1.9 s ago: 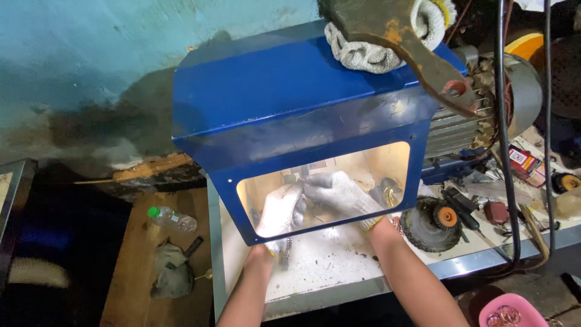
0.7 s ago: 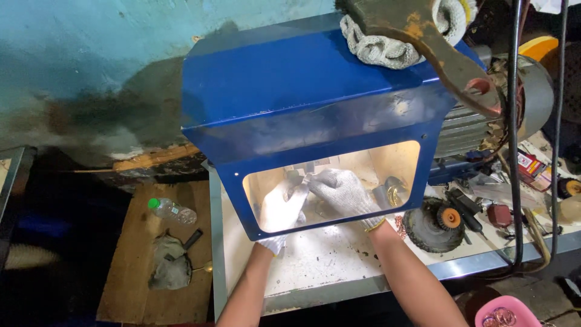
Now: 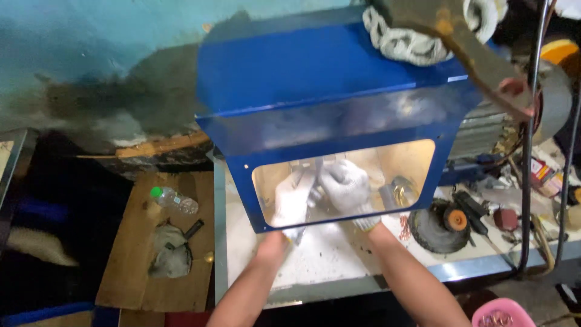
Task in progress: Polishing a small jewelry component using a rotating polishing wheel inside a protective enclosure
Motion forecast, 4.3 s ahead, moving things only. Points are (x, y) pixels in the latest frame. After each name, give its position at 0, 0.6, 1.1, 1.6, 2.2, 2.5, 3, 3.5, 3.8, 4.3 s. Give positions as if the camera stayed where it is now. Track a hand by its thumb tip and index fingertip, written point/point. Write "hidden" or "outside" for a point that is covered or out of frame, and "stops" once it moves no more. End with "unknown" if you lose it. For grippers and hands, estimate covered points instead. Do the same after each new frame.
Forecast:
silver metal link bracelet: (314, 186) (313, 186) (311, 190) (312, 187) (308, 186) (308, 186) (315, 192) (320, 196) (321, 193) (323, 197)
left hand: (312, 176)/(317, 183) (313, 172)/(316, 182) (310, 173)/(313, 182) (308, 173)/(311, 184) (307, 174)/(311, 187) (307, 172)/(312, 180) (314, 192)/(311, 185) (322, 198)/(320, 184) (322, 201)/(320, 190) (320, 190)/(313, 184)
right hand: (321, 174)/(322, 176) (317, 173)/(321, 176) (316, 170)/(321, 174) (316, 171)/(320, 176) (315, 174)/(321, 176) (314, 174)/(319, 177) (318, 191)/(319, 194) (322, 193)/(325, 198) (325, 193)/(326, 198) (324, 184)/(321, 183)

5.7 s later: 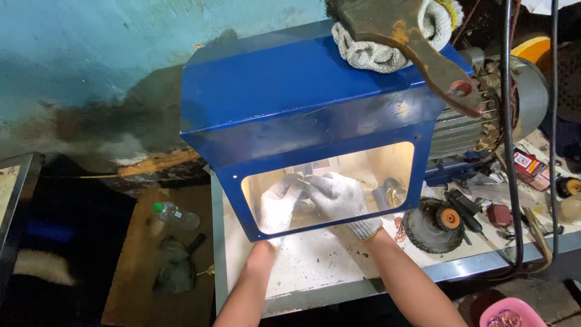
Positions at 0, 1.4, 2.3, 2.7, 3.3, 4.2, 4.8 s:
left hand: (304, 184)/(300, 181) (310, 197)/(306, 186) (303, 187)/(296, 179) (302, 190)/(298, 185) (307, 191)/(300, 179) (302, 182)/(300, 174) (305, 187)/(301, 183)

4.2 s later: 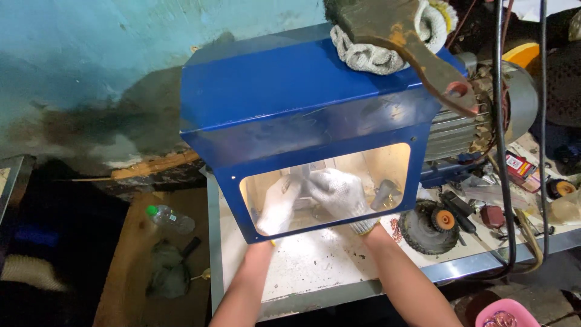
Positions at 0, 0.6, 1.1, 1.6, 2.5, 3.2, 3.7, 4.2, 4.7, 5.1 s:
left hand: (300, 183)/(297, 175) (303, 187)/(299, 183) (302, 173)/(295, 172) (298, 173)/(293, 172) (290, 173)/(284, 174) (302, 190)/(298, 187) (296, 173)/(293, 176) (291, 178)/(289, 178) (302, 191)/(298, 190) (304, 178)/(299, 184)

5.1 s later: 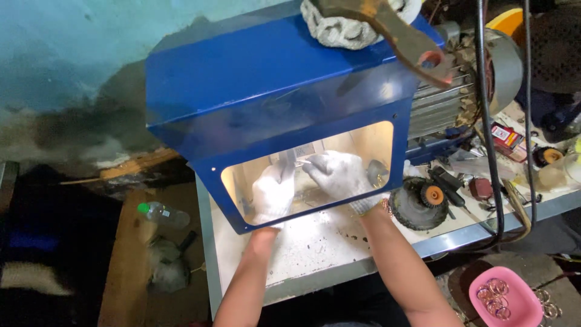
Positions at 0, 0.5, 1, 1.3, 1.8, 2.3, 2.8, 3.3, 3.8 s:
silver metal link bracelet: (299, 163) (290, 165) (287, 164) (281, 163) (289, 169) (295, 163) (283, 162) (286, 170) (298, 160)
left hand: (292, 163)/(288, 170) (281, 158)/(282, 161) (280, 156)/(280, 162) (275, 162)/(274, 166) (281, 175)/(280, 169) (285, 162)/(283, 160) (278, 161)/(274, 161) (289, 170)/(284, 169) (285, 162)/(283, 159)
right hand: (303, 165)/(305, 165) (294, 160)/(302, 164) (294, 159)/(304, 164) (293, 157)/(306, 163) (294, 169)/(300, 167) (300, 162)/(303, 158) (292, 159)/(304, 164) (290, 175)/(295, 170) (306, 161)/(305, 159)

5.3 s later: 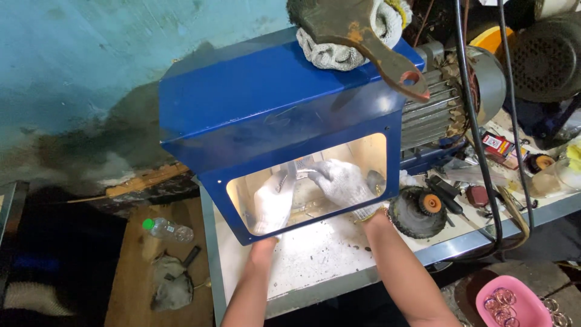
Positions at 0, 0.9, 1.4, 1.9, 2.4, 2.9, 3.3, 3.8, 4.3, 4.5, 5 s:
silver metal link bracelet: (302, 173) (288, 179) (294, 177) (283, 176) (289, 178) (285, 175) (282, 174) (289, 187) (288, 193) (289, 194) (288, 186)
left hand: (296, 175)/(291, 173) (285, 186)/(280, 187) (294, 180)/(287, 178) (287, 172)/(281, 172) (294, 182)/(287, 178) (286, 175)/(285, 173) (285, 174)/(282, 172) (299, 188)/(288, 186) (303, 197)/(295, 203) (306, 198)/(298, 205) (300, 188)/(292, 193)
right hand: (310, 173)/(307, 169) (296, 179)/(297, 177) (300, 176)/(298, 173) (297, 176)/(295, 177) (297, 178)/(294, 176) (294, 170)/(294, 174) (295, 172)/(295, 179) (297, 180)/(295, 181) stops

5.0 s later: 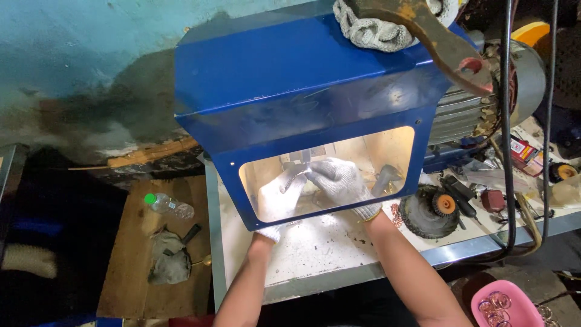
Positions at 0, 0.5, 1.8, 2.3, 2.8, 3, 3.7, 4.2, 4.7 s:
silver metal link bracelet: (299, 174) (297, 168) (306, 198) (308, 203) (303, 178) (307, 175) (306, 174) (303, 178) (308, 163)
left hand: (311, 177)/(302, 181) (300, 164)/(296, 163) (308, 165)/(308, 181) (299, 178)/(293, 177) (300, 171)/(292, 167) (308, 173)/(310, 167) (295, 170)/(304, 164) (304, 178)/(296, 173) (301, 161)/(297, 166)
right hand: (308, 172)/(308, 167) (305, 161)/(305, 163) (313, 166)/(308, 160) (303, 176)/(296, 173) (307, 179)/(306, 180) (309, 171)/(313, 167) (307, 169)/(311, 167) (309, 178)/(310, 174) (312, 161)/(313, 163)

